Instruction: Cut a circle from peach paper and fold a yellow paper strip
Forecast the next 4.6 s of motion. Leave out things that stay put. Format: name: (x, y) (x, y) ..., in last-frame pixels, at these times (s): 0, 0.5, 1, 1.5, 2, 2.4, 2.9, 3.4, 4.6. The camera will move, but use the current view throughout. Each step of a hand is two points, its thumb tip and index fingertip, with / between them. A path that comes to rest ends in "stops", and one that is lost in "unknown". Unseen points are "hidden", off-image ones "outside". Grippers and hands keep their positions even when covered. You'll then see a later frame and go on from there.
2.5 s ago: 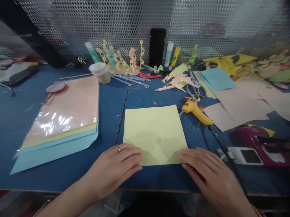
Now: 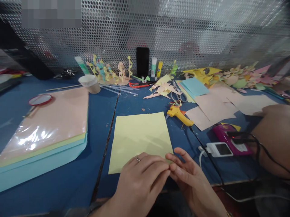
left hand: (166, 168)/(171, 170) (159, 170)/(165, 176) (76, 148)/(90, 144) (119, 171)/(123, 158) (119, 171)/(123, 160) (118, 168)/(123, 160) (118, 171)/(123, 161) (118, 171)/(123, 161) (117, 171)/(120, 161)
right hand: (175, 168)/(177, 150) (178, 171)/(179, 165) (202, 166)/(195, 167) (174, 169)/(168, 164) (171, 166)/(166, 163) (172, 166)/(167, 162) (175, 165)/(168, 164) stops

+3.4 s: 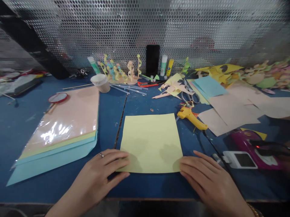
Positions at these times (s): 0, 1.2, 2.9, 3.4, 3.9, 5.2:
yellow square paper sheet: (150, 143) (152, 143) (140, 125) (131, 119) (131, 116) (132, 120)
plastic pack of colored paper: (63, 127) (63, 127) (63, 127) (63, 127) (59, 125) (60, 122)
right hand: (186, 172)/(179, 170) (185, 171)/(178, 170) (176, 138)/(170, 135) (146, 140)/(141, 138) (108, 141)/(114, 138) (76, 143)/(82, 140)

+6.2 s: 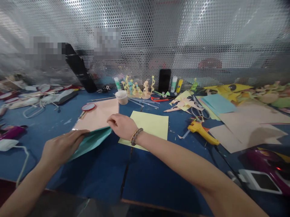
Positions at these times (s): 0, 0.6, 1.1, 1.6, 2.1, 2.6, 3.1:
plastic pack of colored paper: (96, 123) (93, 121) (96, 115) (96, 117) (98, 124) stops
left hand: (82, 135)/(86, 132) (77, 127)/(82, 128) unknown
right hand: (110, 122)/(108, 123) (104, 121)/(106, 123) (109, 114)/(110, 110) (110, 120)/(112, 118) (113, 127)/(114, 124) (111, 132)/(111, 129) (110, 136)/(110, 134)

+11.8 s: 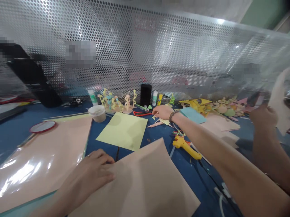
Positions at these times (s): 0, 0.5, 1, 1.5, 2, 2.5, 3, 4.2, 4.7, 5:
yellow square paper sheet: (125, 130) (125, 130) (113, 133) (115, 131) stops
large peach paper sheet: (138, 187) (140, 184) (140, 184) (134, 189) (124, 183) (119, 164) stops
small paper cup: (97, 113) (97, 113) (97, 113) (95, 114) (151, 101) (167, 165) (166, 174) stops
pile of peach and yellow paper scraps: (161, 121) (161, 121) (161, 121) (161, 121) (161, 121) (161, 121) (165, 118) (165, 115) (162, 119) (163, 123)
left hand: (111, 171)/(113, 167) (115, 173)/(116, 168) (114, 174)/(118, 167) (117, 173)/(118, 165) (112, 146)/(112, 146) (152, 183)/(152, 139) (167, 208)/(167, 151) (165, 184)/(167, 155) (148, 178)/(157, 153) (154, 175)/(157, 155)
right hand: (153, 116)/(153, 114) (133, 118)/(134, 116) (120, 121)/(120, 120) (98, 121)/(97, 117) (159, 101)/(154, 104) (178, 177)/(172, 173) (157, 121)/(158, 120) (165, 119)/(165, 116) (164, 108)/(165, 107) (163, 111)/(164, 109)

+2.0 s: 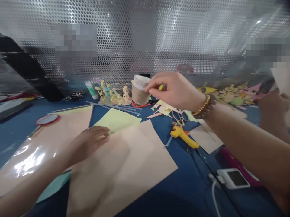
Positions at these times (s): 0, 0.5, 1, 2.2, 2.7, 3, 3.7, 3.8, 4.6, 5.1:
large peach paper sheet: (120, 169) (115, 152) stops
small paper cup: (141, 90) (156, 154) (159, 162) stops
pile of peach and yellow paper scraps: (162, 110) (162, 110) (162, 108) (163, 106) (161, 110) (161, 114) (159, 118) (159, 116) (153, 117) (153, 117)
left hand: (108, 136)/(109, 137) (144, 170)/(146, 130) (158, 191)/(161, 141) (156, 171)/(160, 145) (142, 165)/(152, 143) (148, 163)/(152, 144) (146, 161)/(152, 144) (146, 160)/(152, 144) (147, 172)/(153, 144) (146, 173)/(153, 146)
right hand: (151, 90)/(146, 93) (166, 165)/(162, 161) (154, 112)/(156, 111) (164, 110)/(163, 107) (163, 99)/(164, 97) (162, 101)/(163, 99) (154, 116)/(155, 114) (156, 110)/(156, 108) (140, 100)/(141, 98) (140, 101)/(142, 98)

